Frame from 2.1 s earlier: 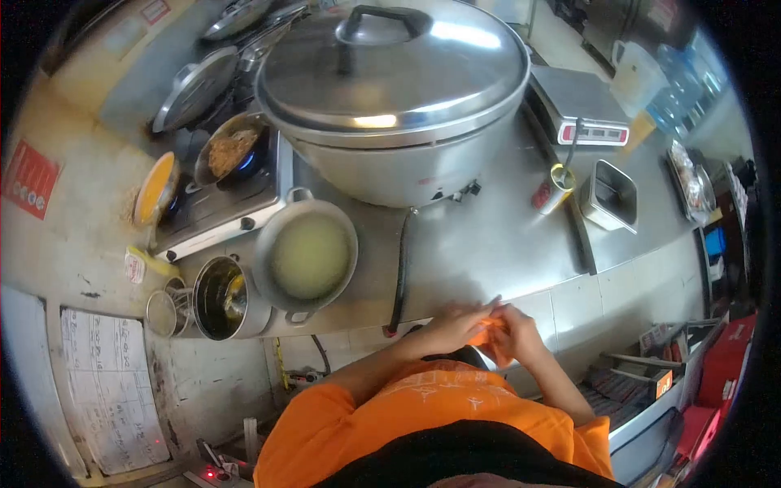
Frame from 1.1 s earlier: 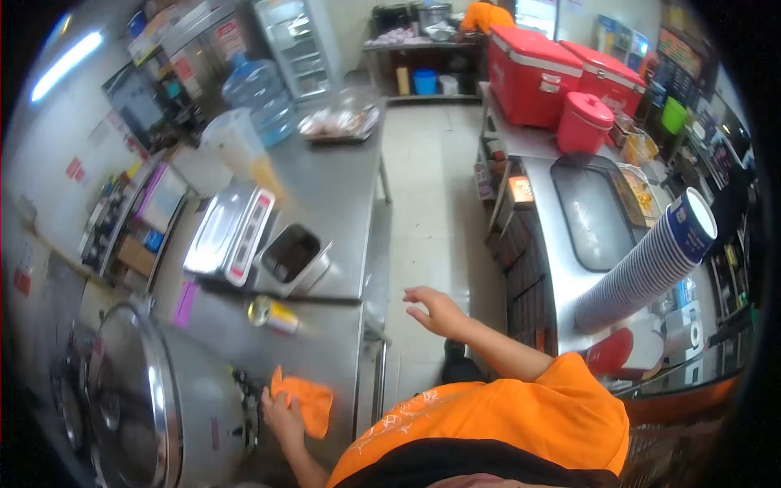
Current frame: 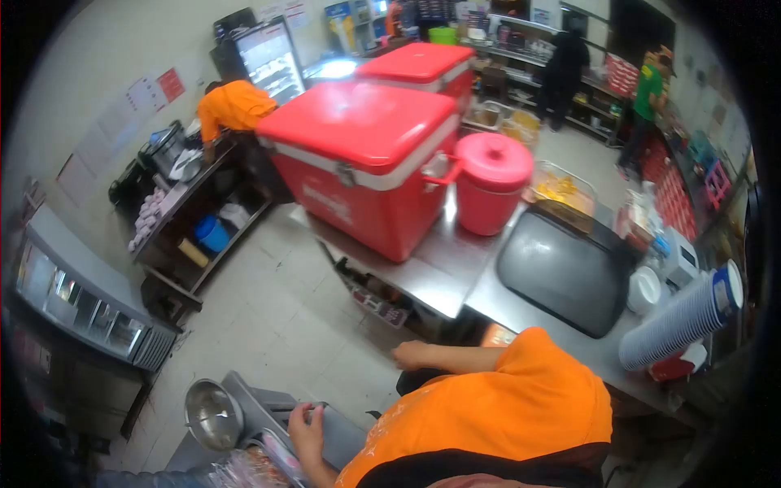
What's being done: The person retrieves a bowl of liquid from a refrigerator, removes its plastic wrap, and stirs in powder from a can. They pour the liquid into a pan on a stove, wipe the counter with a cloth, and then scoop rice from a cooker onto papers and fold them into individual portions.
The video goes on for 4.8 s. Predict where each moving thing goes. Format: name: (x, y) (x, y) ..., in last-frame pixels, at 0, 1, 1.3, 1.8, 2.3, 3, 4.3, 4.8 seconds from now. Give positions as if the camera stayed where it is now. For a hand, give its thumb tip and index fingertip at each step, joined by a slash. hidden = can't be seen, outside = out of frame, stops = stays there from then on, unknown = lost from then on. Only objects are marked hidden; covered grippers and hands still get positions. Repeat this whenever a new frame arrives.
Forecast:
black smartphone: hidden (185, 163) (185, 163) (185, 163) (185, 163) (180, 166) (220, 147) (219, 148)
white paper sheet: hidden (186, 167) (186, 167) (186, 167) (186, 167) (186, 167) (167, 165) (143, 161)
left hand: (319, 410)/(310, 408) (206, 287)/(206, 294) (223, 245)/(223, 246) (234, 225)/(234, 225) (220, 279)/(218, 289) (170, 261)/(173, 265) (157, 170)/(159, 173) (135, 171)/(138, 171)
right hand: (400, 366)/(401, 361) (289, 245)/(292, 246) (279, 226)/(284, 229) (299, 223)/(303, 226) (242, 191)/(244, 194) (184, 167)/(181, 162) (218, 152)/(226, 144) (160, 154)/(161, 145)

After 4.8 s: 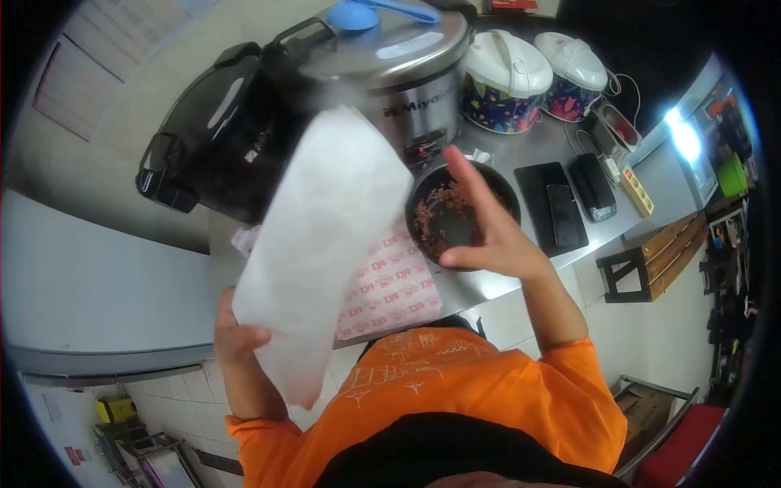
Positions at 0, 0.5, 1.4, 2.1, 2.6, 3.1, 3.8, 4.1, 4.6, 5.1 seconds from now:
white paper sheet: (315, 244) (293, 266) (352, 269) (349, 261) (344, 265) (330, 262) (176, 155) (176, 153) (134, 156) (167, 148)
left hand: (262, 329)/(268, 277) (230, 300)/(193, 258) (348, 310)/(345, 301) (351, 311)/(347, 285) (353, 301)/(348, 288) (325, 271)/(329, 258) (159, 200)/(141, 186) (167, 169)/(155, 160) (138, 173)/(128, 155) (208, 187)/(196, 166)
right hand: (447, 255)/(457, 158) (335, 271)/(330, 255) (388, 297)/(385, 285) (381, 289)/(378, 276) (373, 275)/(366, 261) (350, 266)/(349, 228) (213, 177)/(174, 155) (198, 173)/(177, 157) (154, 166)/(148, 148) (393, 11)/outside

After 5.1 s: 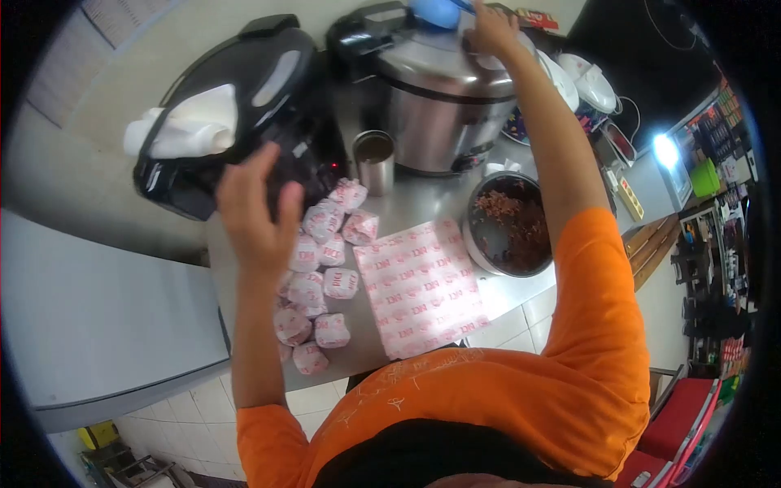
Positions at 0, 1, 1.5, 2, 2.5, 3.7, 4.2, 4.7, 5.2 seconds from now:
blue rice scoop: (439, 10) (531, 240) (509, 247) (504, 222) (497, 220) hidden hidden hidden (533, 232)
steel tumbler: (375, 161) (375, 161) (375, 161) (369, 157) (442, 194) (630, 222) (678, 220) (663, 244) (417, 175)
left hand: (295, 186)/(277, 152) (509, 282)/(496, 261) (499, 275)/(484, 248) (399, 158)/(341, 155) (468, 205)/(403, 160) (586, 399)/(628, 314) (668, 465)/(729, 229) (722, 325)/(679, 134) (444, 188)/(407, 155)
right hand: (479, 19)/outside (552, 235)/(549, 231) (538, 243)/(534, 238) (537, 224)/(521, 204) (530, 228)/(519, 204) (547, 255)/(538, 234) (547, 254)/(539, 235) (546, 260)/(541, 237) (565, 252)/(561, 223)

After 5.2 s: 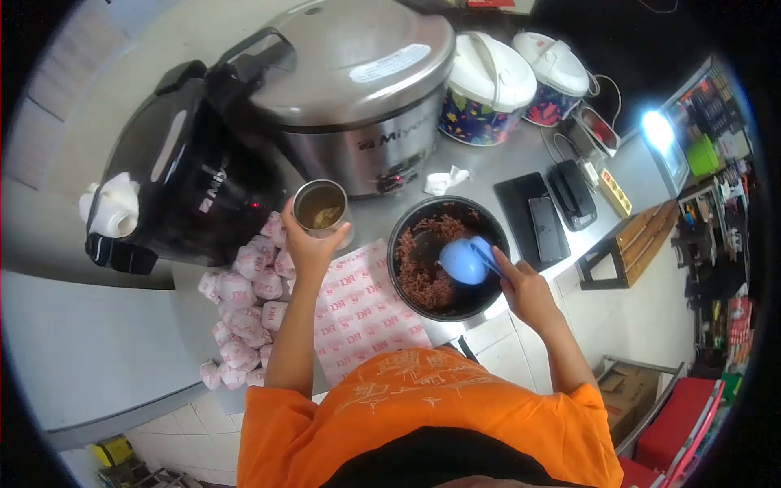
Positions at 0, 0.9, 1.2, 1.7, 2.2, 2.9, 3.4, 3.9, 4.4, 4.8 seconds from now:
blue rice scoop: (466, 260) (433, 273) (420, 247) (407, 311) (423, 314) (431, 306) (419, 317) (409, 308) (413, 278) (391, 322)
left hand: (345, 225)/(297, 198) (436, 323)/(388, 267) (432, 321)/(389, 265) (440, 319)/(388, 266) (441, 318)/(391, 266) (438, 320)/(380, 277) (443, 316)/(391, 270) (443, 314)/(393, 268) (443, 316)/(394, 267) (437, 316)/(391, 268)
right hand: (505, 283)/(499, 249) (482, 271)/(478, 256) (468, 235)/(452, 215) (465, 291)/(454, 269) (481, 285)/(460, 268) (487, 273)/(476, 253) (480, 279)/(473, 266) (468, 280)/(457, 261) (465, 262)/(466, 249) (469, 287)/(464, 276)

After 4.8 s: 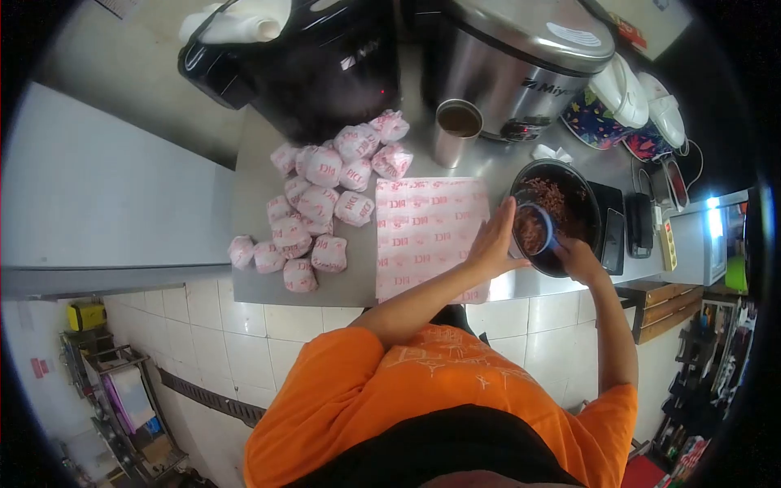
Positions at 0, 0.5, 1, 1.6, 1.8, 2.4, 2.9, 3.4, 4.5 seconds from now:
blue rice scoop: (533, 228) (507, 245) (396, 264) (428, 252) (507, 220) (547, 231) stops
pink printed rice wrapper: (430, 237) (430, 237) (430, 237) (430, 237) (434, 235) (434, 238) (423, 269) (423, 265) (421, 271)
left hand: (524, 262)/(506, 199) (438, 301)/(447, 277) (398, 303)/(402, 295) (402, 290)/(405, 288) (407, 285)/(408, 281) (400, 289)/(398, 285) (406, 240)/(407, 225) (420, 246)/(427, 238) (391, 275)/(390, 265)
right hand: (557, 248)/(553, 239) (511, 264)/(494, 271) (439, 274)/(451, 261) (432, 269)/(454, 256) (504, 247)/(527, 240) (457, 295)/(464, 286) (459, 279)/(464, 262) (423, 291)/(424, 265) (452, 269)/(457, 264)

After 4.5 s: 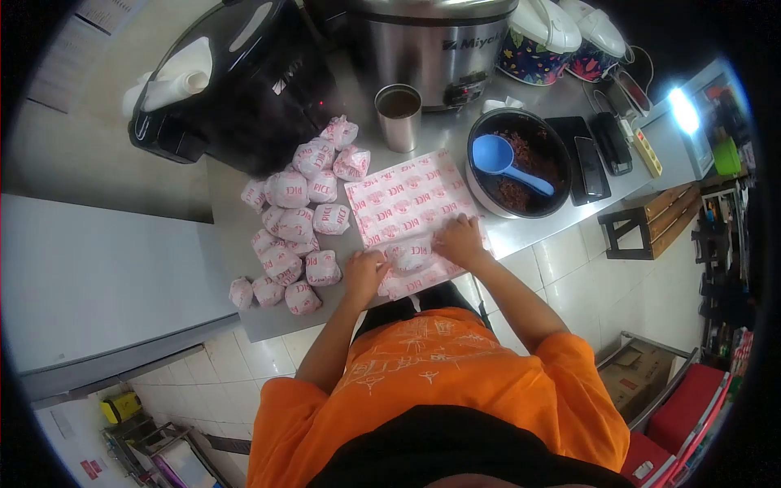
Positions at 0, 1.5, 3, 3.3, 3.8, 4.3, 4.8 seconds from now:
blue rice scoop: (495, 156) (495, 156) (554, 138) (553, 138) (560, 151) (527, 133) (548, 162)
pink printed rice wrapper: (411, 256) (368, 258) (249, 221) stops
left hand: (385, 269)/(382, 260) (347, 247)/(344, 235) (522, 223)/(498, 200) (525, 220)/(501, 192) (520, 220)/(499, 192) (524, 220)/(499, 183) unknown
right hand: (440, 244)/(444, 238) (378, 260)/(374, 249) (558, 155)/(552, 153) (568, 163)/(548, 146) (568, 175)/(557, 167) (537, 155)/(527, 140) (553, 194)/(544, 180)

